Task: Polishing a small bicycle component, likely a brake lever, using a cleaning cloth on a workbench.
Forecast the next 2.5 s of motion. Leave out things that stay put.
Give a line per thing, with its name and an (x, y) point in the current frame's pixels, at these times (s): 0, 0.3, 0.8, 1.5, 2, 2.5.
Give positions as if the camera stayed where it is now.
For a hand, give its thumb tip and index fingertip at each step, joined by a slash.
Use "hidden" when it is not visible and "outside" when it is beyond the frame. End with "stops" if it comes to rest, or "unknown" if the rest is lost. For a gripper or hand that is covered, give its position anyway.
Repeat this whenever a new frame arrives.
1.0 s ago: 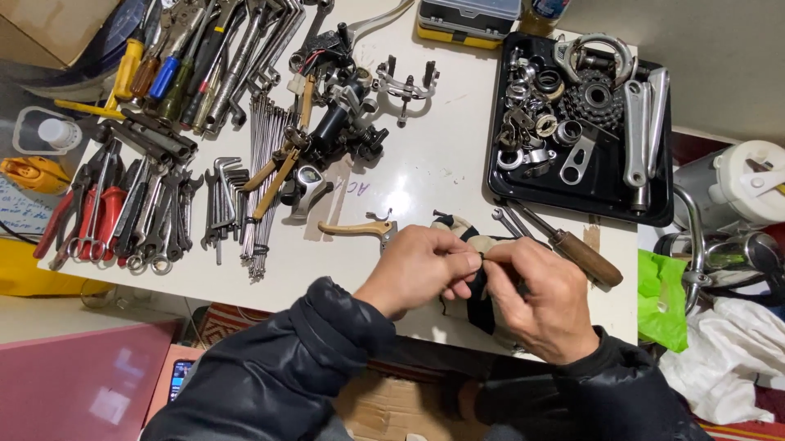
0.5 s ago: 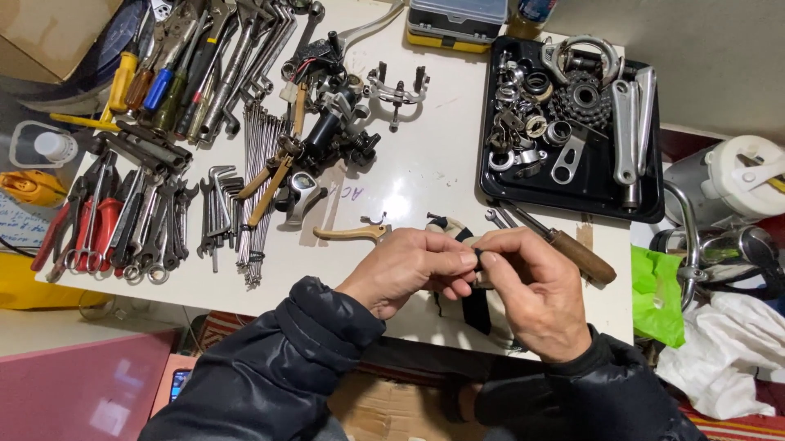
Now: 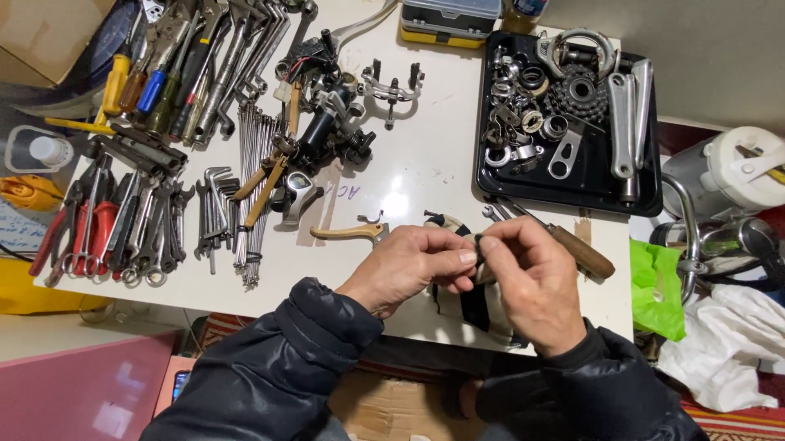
black and cream striped cleaning cloth: (473, 289) (491, 287) (478, 289) (489, 291) (482, 289) (483, 296)
left hand: (475, 257)/(480, 255) (464, 244)/(473, 246) (466, 239)/(476, 251) (466, 240)/(475, 251) (459, 237)/(470, 247) (464, 244)/(466, 252)
right hand: (491, 242)/(483, 241) (513, 229)/(508, 223) (481, 246)/(475, 238) (504, 234)/(500, 228) (495, 251)/(489, 242) (476, 248)/(466, 241)

